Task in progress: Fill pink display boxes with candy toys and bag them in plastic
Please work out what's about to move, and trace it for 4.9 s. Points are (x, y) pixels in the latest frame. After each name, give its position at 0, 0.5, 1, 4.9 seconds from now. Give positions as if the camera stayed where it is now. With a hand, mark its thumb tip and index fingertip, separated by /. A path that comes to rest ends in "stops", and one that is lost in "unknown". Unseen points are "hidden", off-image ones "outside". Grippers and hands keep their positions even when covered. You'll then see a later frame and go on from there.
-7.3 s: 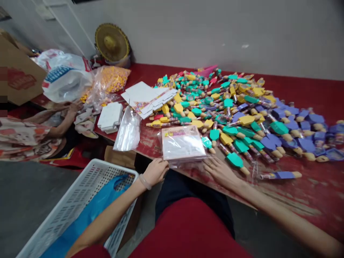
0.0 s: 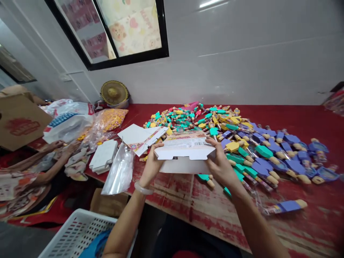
pink display box with tall lid: (184, 153) (186, 153) (182, 150) (197, 188)
left hand: (168, 154)/(164, 144) (165, 154)/(161, 139) (147, 144)/(149, 137) unknown
right hand: (206, 153)/(206, 140) (202, 150)/(206, 137) (204, 148)/(211, 136) (231, 176)/(227, 181)

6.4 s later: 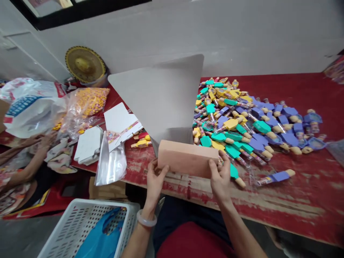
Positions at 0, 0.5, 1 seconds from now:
pink display box with tall lid: (183, 152) (173, 149) (178, 150)
left hand: (164, 163)/(158, 159) (153, 159)/(154, 163) (167, 148)/(164, 145)
right hand: (210, 159)/(217, 148) (195, 150)/(195, 148) (189, 142)/(192, 140)

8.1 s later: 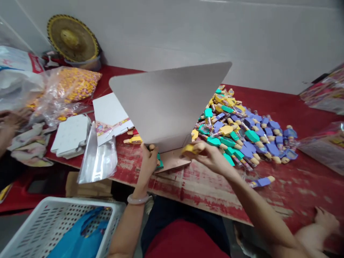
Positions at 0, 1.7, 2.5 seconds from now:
pink display box with tall lid: (171, 154) (163, 156) (164, 155)
yellow shovel candy toy: (190, 150) hidden (156, 155)
yellow shovel candy toy: hidden (187, 149) (203, 170)
left hand: (158, 147)/(151, 145) (144, 151)/(136, 154) (143, 152)/(138, 151)

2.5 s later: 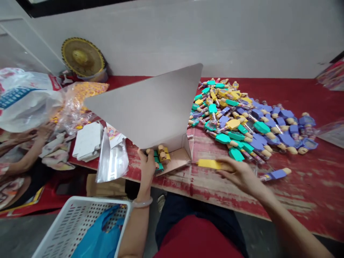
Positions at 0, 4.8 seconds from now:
pink display box with tall lid: (171, 153) (183, 107)
left hand: (151, 151)/(146, 151) (232, 97)/(255, 100)
right hand: (213, 169)/(211, 163) outside/(305, 112)

